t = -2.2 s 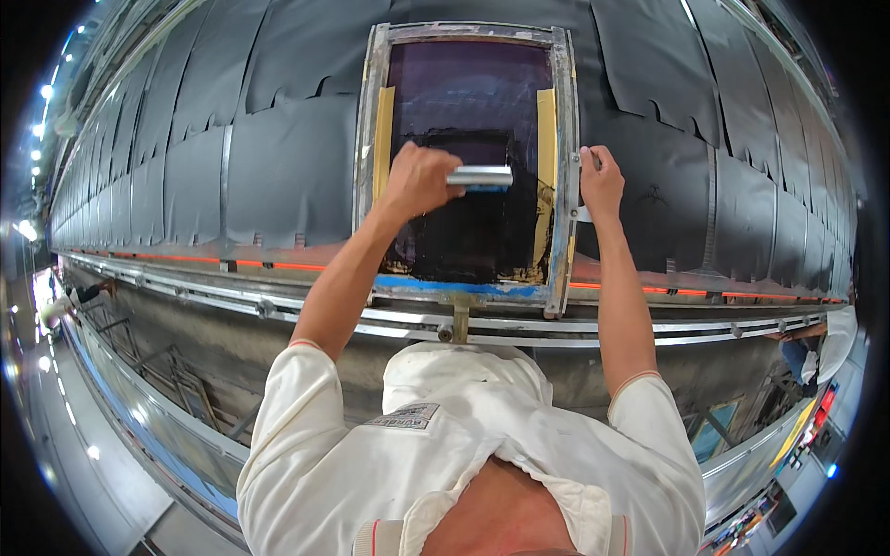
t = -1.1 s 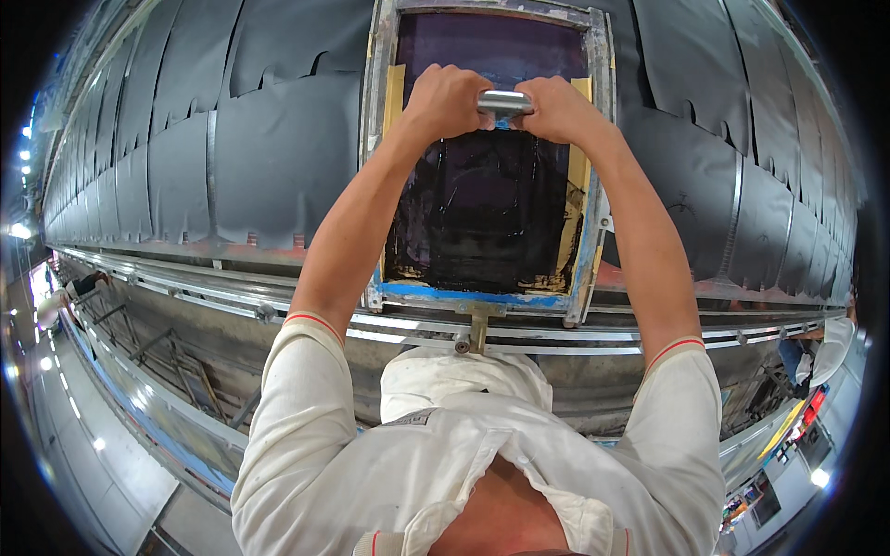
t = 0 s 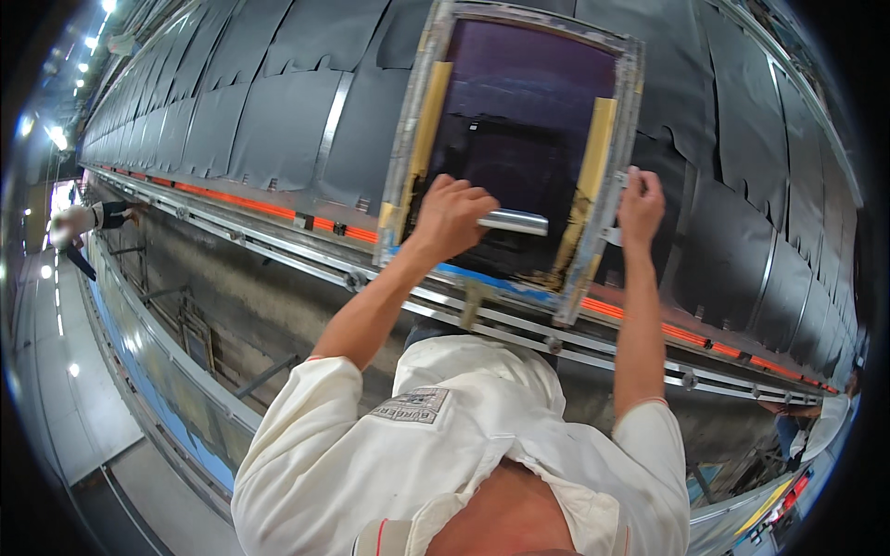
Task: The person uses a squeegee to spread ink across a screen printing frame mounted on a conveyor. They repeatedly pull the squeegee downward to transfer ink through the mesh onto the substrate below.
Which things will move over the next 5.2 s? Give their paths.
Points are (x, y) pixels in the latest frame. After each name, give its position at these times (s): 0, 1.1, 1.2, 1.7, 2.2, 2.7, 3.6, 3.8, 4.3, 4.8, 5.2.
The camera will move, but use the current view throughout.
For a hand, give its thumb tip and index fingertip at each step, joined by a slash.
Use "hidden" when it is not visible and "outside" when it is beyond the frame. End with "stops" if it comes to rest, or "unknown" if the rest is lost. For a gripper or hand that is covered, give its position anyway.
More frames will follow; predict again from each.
metal-handled squeegee with blue blade: (503, 221) (428, 116) (420, 156) (433, 108) (412, 196) (289, 191) (293, 102) (275, 168) (289, 123) (273, 172) (212, 179)
metal screen printing frame with purple mesh: (512, 154) (426, 137) (426, 137) (426, 137) (445, 144) (325, 126) (290, 123) (290, 123) (290, 123) (311, 130) (238, 122)
left hand: (477, 221)/(490, 209) (417, 126)/(417, 114) (406, 167)/(407, 151) (419, 118)/(416, 109) (393, 196)/(401, 185) (278, 196)/(281, 182) (288, 114)/(290, 102) (270, 175)/(271, 162) (283, 134)/(283, 125) (262, 176)/(266, 163) (207, 183)/(207, 172)
right hand: (632, 168)/(630, 177) (436, 130)/(450, 120) (430, 167)/(440, 157) (440, 120)/(450, 113) (554, 142)/(562, 153) (399, 110)/(409, 122) (293, 114)/(302, 104) (281, 175)/(281, 163) (290, 132)/(293, 121) (366, 102)/(380, 110) (269, 100)/(278, 105)

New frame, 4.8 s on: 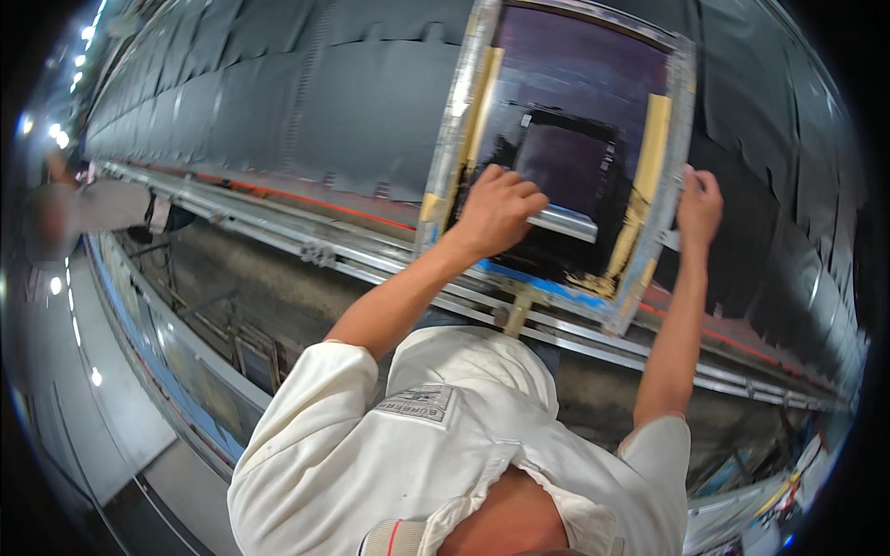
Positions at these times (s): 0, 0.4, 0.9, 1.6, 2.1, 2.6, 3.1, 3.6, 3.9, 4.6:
metal-handled squeegee with blue blade: (553, 222) (384, 204) (394, 107) (387, 135) (403, 91) (375, 178) (260, 168) (258, 116) (260, 84) (268, 79)
metal screen printing frame with purple mesh: (560, 152) (412, 106) (404, 114) (391, 108) (391, 108) (409, 117) (286, 107) (280, 109) (256, 105) (256, 105)
left hand: (518, 220)/(539, 205) (364, 207)/(372, 191) (380, 119)/(379, 102) (373, 148)/(375, 132) (390, 107)/(390, 89) (354, 186)/(363, 166) (255, 172)/(253, 163) (253, 125)/(251, 116) (254, 97)/(257, 84) (263, 90)/(268, 76)
right hand: (687, 168)/(687, 177) (528, 96)/(536, 108) (507, 110)/(523, 122) (400, 147)/(401, 131) (410, 105)/(418, 93) (523, 110)/(537, 120) (349, 83)/(363, 90) (330, 88)/(345, 94) (257, 93)/(273, 81) (271, 86)/(276, 77)

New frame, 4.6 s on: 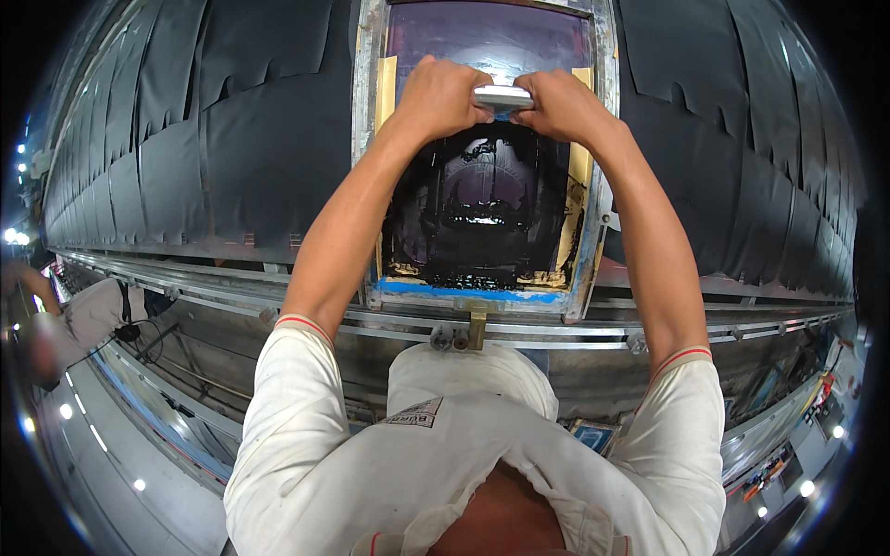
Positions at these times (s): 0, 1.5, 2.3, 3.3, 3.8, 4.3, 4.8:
metal-handled squeegee with blue blade: (499, 99) (462, 228) (454, 269) (483, 90) (476, 228) (387, 217) (260, 229)
metal screen printing frame with purple mesh: (484, 140) (476, 129) (466, 139) (466, 129) (464, 142) (393, 119) (281, 141)
left hand: (487, 116)/(492, 92) (432, 240)/(452, 217) (435, 275)/(445, 260) (470, 114)/(462, 98) (452, 233)/(462, 220) (360, 225)/(366, 208) (254, 233)/(249, 226)
right hand: (519, 114)/(522, 100) (628, 136)/(627, 136) (617, 136)/(623, 138) (503, 112)/(508, 93) (572, 155)/(594, 136) (565, 102)/(563, 110) (386, 105)/(398, 109)

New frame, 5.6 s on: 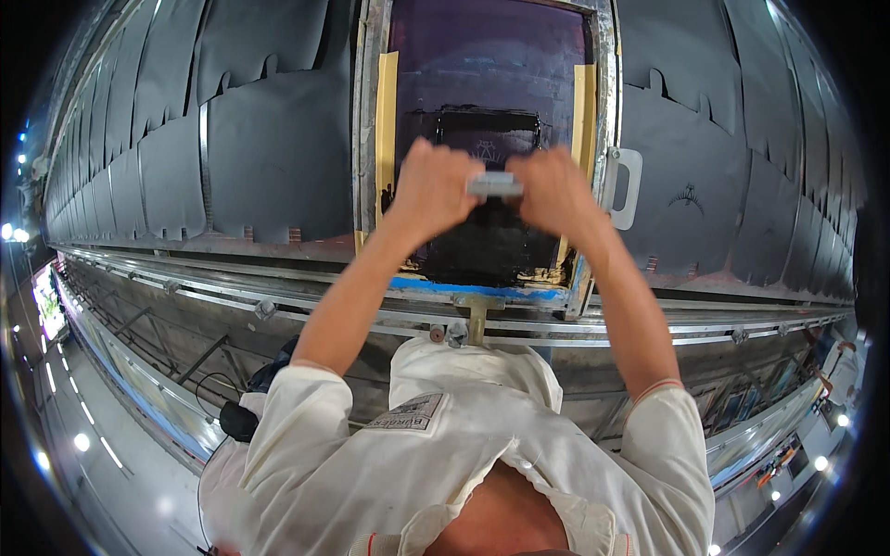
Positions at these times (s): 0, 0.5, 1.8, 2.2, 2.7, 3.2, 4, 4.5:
metal-handled squeegee with blue blade: (492, 185) (503, 99) (273, 235) (281, 163) (280, 143) (279, 108) (274, 215) (171, 217)
metal screen printing frame with purple mesh: (485, 136) (485, 136) (291, 142) (291, 144) (280, 143) (280, 143) (301, 142) (170, 168)
left hand: (480, 190)/(474, 178) (491, 115)/(481, 105) (263, 236)/(262, 229) (273, 176)/(265, 170) (274, 160)/(266, 150) (272, 122)/(261, 117) (259, 220)/(258, 206) (171, 221)/(167, 216)
right hand: (515, 189)/(522, 180) (523, 116)/(529, 103) (398, 104)/(410, 116) (376, 109)/(398, 108) (295, 152)/(300, 142) (294, 118)/(300, 107) (399, 101)/(419, 106) (211, 143)/(220, 142)

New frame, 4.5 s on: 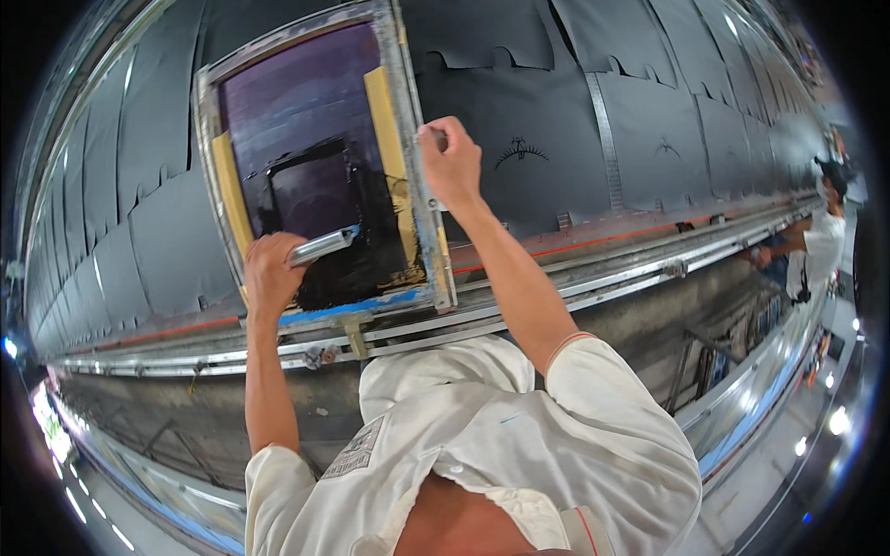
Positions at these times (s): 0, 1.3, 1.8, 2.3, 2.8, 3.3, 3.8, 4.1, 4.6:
metal-handled squeegee with blue blade: (313, 249) (312, 198) (305, 144) (325, 243) (295, 260) (198, 316) (174, 224) (174, 212) (177, 222)
metal screen printing frame with purple mesh: (318, 172) (305, 180) (305, 180) (305, 180) (305, 186) (195, 228) (175, 233) stops
left hand: (311, 257)/(308, 248) (305, 209)/(294, 199) (297, 161)/(286, 155) (306, 252)/(307, 235) (271, 273)/(274, 254) (192, 322)/(189, 311) (172, 237)/(165, 227) (173, 227)/(166, 218) (175, 236)/(167, 227)
right hand: (431, 129)/(435, 131) (334, 201)/(334, 189) (320, 152)/(324, 142) (344, 216)/(350, 186) (402, 117)/(413, 133) (236, 186)/(250, 191) (181, 205)/(199, 189) (183, 221)/(187, 205) (186, 227)/(186, 219)

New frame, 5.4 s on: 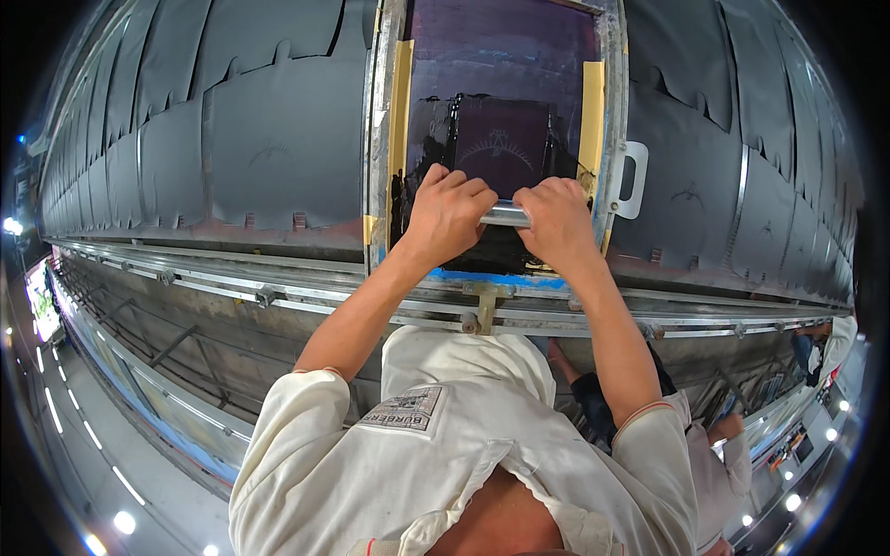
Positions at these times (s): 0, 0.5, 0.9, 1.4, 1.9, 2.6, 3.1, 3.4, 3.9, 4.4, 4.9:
metal-handled squeegee with blue blade: (503, 214) (498, 103) (487, 234) (505, 226) (520, 216) (382, 211) (476, 166) (495, 143) (506, 122) (516, 88) (509, 227)
left hand: (474, 219)/(486, 206) (481, 118)/(487, 101) (463, 251)/(489, 225) (467, 233)/(489, 219) (504, 207)/(521, 212) (403, 235)/(380, 239) (471, 180)/(459, 163) (478, 151)/(479, 132) (484, 137)/(487, 117) (492, 100)/(489, 85) (483, 233)/(488, 219)
right hand: (518, 225)/(520, 207) (623, 137)/(623, 142) (643, 127)/(639, 131) (638, 134)/(635, 136) (628, 129)/(629, 129) (618, 128)/(618, 128) (627, 124)/(626, 126) (627, 135)/(630, 135) (535, 141)/(536, 125) (537, 110)/(543, 98) (536, 238)/(528, 210)

